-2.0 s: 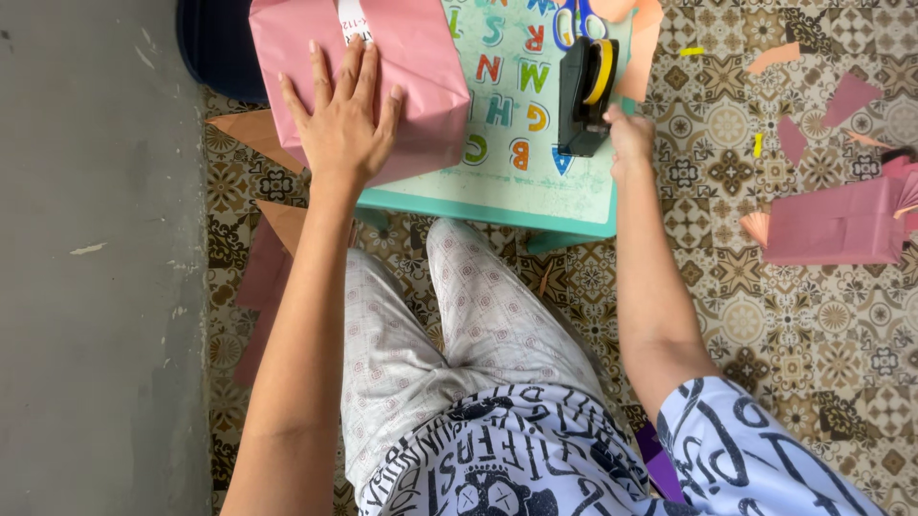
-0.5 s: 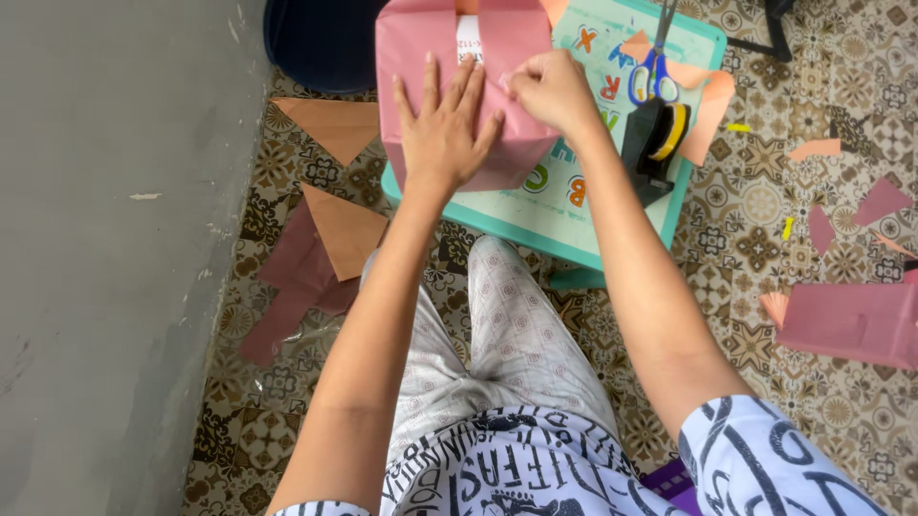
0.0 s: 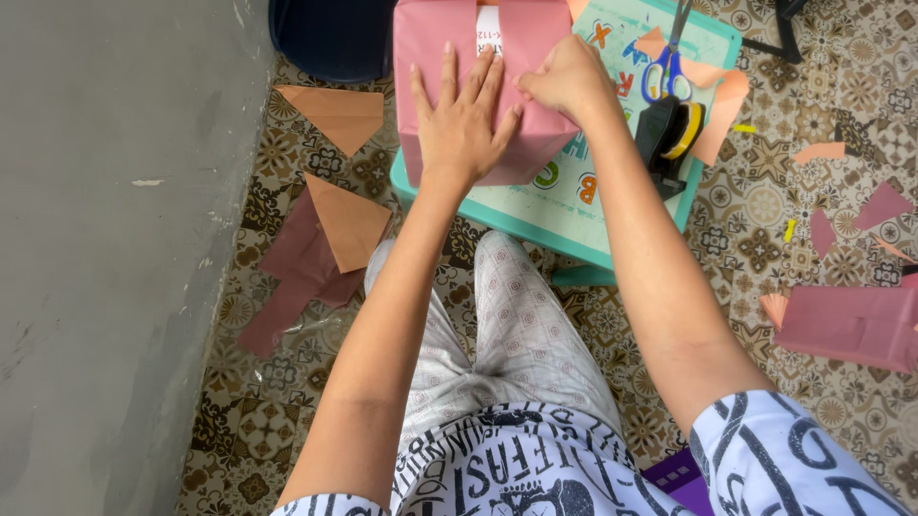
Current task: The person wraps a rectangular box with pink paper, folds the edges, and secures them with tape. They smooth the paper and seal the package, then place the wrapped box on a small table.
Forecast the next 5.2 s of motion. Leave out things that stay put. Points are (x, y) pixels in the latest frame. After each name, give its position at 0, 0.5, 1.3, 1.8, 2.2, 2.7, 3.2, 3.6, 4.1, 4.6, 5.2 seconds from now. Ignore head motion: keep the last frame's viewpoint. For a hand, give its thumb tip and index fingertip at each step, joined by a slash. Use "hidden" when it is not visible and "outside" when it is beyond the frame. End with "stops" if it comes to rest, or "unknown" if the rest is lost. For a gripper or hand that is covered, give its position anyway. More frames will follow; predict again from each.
clear tape strip: hidden hidden hidden hidden hidden hidden hidden hidden hidden (658, 205) (649, 177)
left hand: (516, 107)/(494, 56) (518, 108)/(494, 57) (516, 108)/(495, 55) (517, 108)/(496, 56) (519, 111)/(496, 57) (518, 114)/(511, 59) (517, 115)/(516, 72) (519, 116)/(519, 72) (518, 115)/(519, 72) (519, 114)/(520, 70) (438, 98)/(422, 50)
right hand: (521, 84)/(536, 90) (534, 54)/(542, 47) (527, 83)/(543, 95) (553, 113)/(598, 122) (513, 68)/(586, 15) (511, 78)/(577, 32) (694, 143)/(707, 153) (666, 162)/(681, 168) (676, 161)/(670, 168) (663, 207)/(660, 206) (661, 169)/(654, 165)

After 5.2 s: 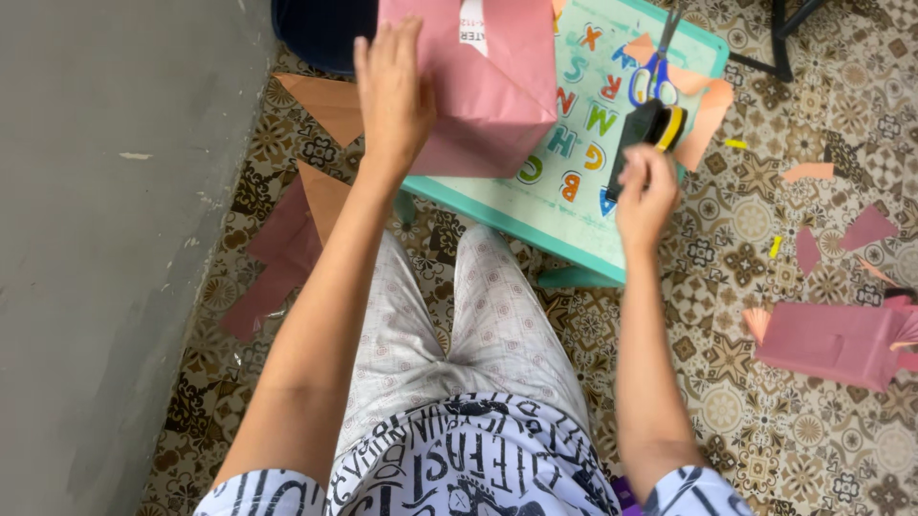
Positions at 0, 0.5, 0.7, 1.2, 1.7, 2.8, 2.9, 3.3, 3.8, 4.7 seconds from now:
clear tape strip: (625, 166) (430, 57) (435, 56) (434, 62) (428, 66) hidden hidden hidden hidden hidden
left hand: (425, 72)/(412, 22) (395, 66)/(375, 53) (384, 65)/(377, 54) (387, 66)/(381, 52) (392, 67)/(382, 53) (393, 67)/(381, 53) (392, 66)/(380, 53) (394, 64)/(377, 45) (421, 4)/outside outside
right hand: (637, 159)/(631, 155) (426, 66)/(428, 67) (432, 70)/(435, 71) (438, 60)/(438, 62) (435, 57)/(439, 61) (420, 82)/(466, 45) (424, 80)/(478, 39) (483, 25)/(527, 10) (557, 12)/outside outside

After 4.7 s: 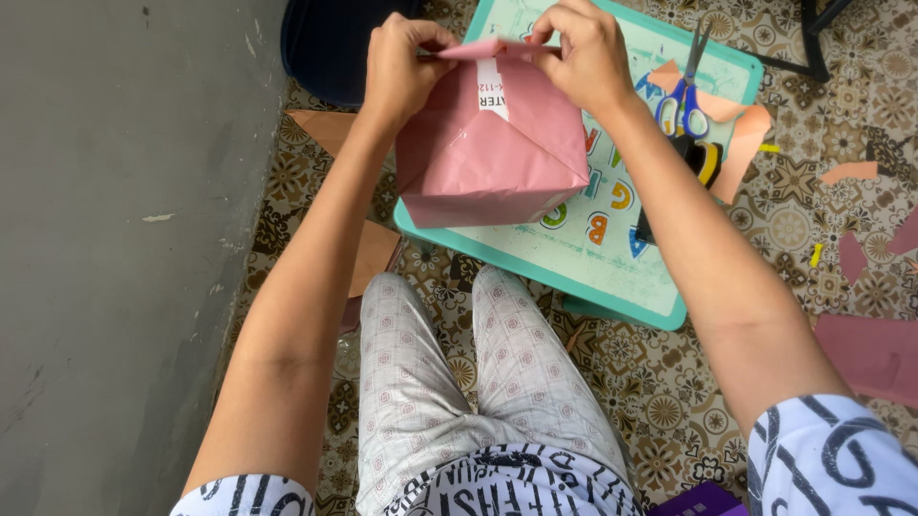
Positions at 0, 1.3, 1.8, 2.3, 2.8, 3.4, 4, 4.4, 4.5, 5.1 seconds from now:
left hand: (451, 58)/(452, 45) (517, 152)/(498, 109) (405, 70)/(422, 42) (459, 110)/(476, 89) (464, 121)/(479, 105) (519, 185)/(480, 120) (509, 177)/(477, 139) (500, 163)/(488, 124) stops
right hand: (536, 56)/(541, 41) (533, 95)/(531, 77) (499, 104)/(513, 57) (521, 100)/(504, 72) (506, 100)/(503, 100) (513, 150)/(499, 127) (407, 100)/(395, 70) (513, 88)/(535, 54) (544, 97)/(560, 64) (683, 204)/(679, 210)

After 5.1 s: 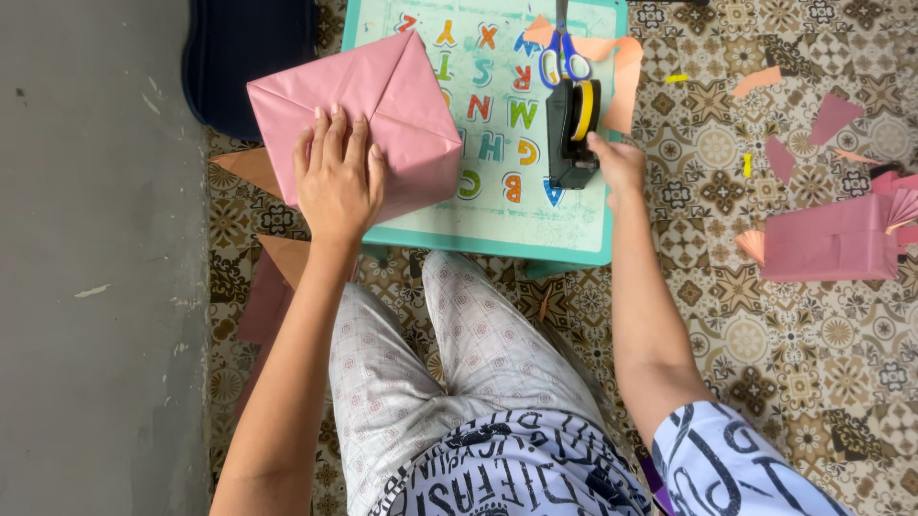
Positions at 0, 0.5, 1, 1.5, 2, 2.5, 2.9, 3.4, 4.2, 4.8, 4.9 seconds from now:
clear tape strip: hidden (586, 178) (590, 196) (375, 99) (377, 89) (377, 91) (380, 88) hidden hidden hidden hidden
right hand: (589, 139)/(590, 146) (588, 179)/(588, 183) (587, 192)/(588, 189) (384, 91)/(377, 95) (385, 86)/(382, 90) (390, 86)/(381, 88) (386, 101)/(391, 82) (395, 100)/(414, 53) (414, 47)/(444, 30) (586, 117)/(592, 124) (582, 127)/(593, 129)

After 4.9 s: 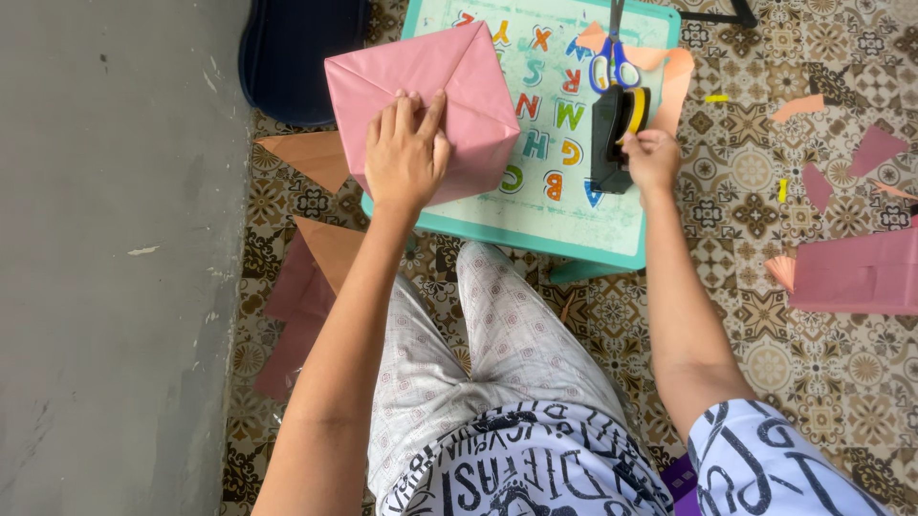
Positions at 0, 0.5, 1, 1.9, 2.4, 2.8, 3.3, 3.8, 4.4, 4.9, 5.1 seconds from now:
clear tape strip: hidden hidden (630, 188) (620, 206) (428, 70) (402, 80) (398, 70) (392, 79) (396, 85) (397, 86) hidden
left hand: (437, 133)/(436, 91) (438, 137)/(434, 89) (438, 135)/(431, 92) (439, 137)/(430, 97) (440, 141)/(427, 112) (404, 117)/(387, 82) (393, 118)/(335, 45) (401, 113)/(352, 44) (400, 116)/(359, 45) (398, 114)/(390, 67) (398, 113)/(391, 78)
right hand: (626, 135)/(636, 138) (622, 150)/(621, 158) (632, 191)/(628, 198) (618, 203)/(615, 204) (435, 71)/(421, 55) (400, 76)/(390, 72) (413, 74)/(406, 35) (409, 79)/(415, 59) (415, 78)/(419, 59) (420, 84)/(425, 62) (421, 86)/(425, 62)

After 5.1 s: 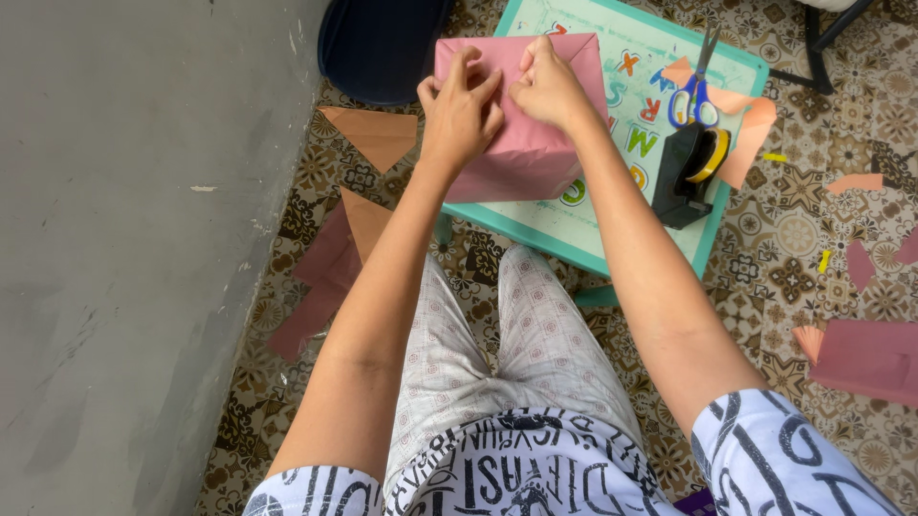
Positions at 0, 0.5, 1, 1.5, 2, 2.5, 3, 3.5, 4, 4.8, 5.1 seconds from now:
pink wrapped box: (519, 118) (518, 123) (522, 141) (623, 168) (586, 206) (611, 194) (599, 110) outside outside outside outside
left hand: (494, 108)/(497, 72) (482, 100)/(483, 71) (465, 91)/(407, 46) (485, 187)/(452, 101) (491, 199)/(457, 173) (512, 218)/(482, 167) (526, 180)/(482, 107) (525, 78)/(475, 24) (543, 110)/(528, 73) (555, 81)/(583, 86) (553, 88)/(592, 94)
right hand: (517, 87)/(528, 65) (530, 107)/(566, 71) (520, 128)/(558, 55) (695, 143)/(669, 123) (608, 206)/(610, 188) (610, 200)/(633, 169) (587, 185)/(656, 144) (637, 105)/(691, 59) (568, 122)/(593, 80) (736, 116)/(682, 116) (784, 126)/(725, 123)

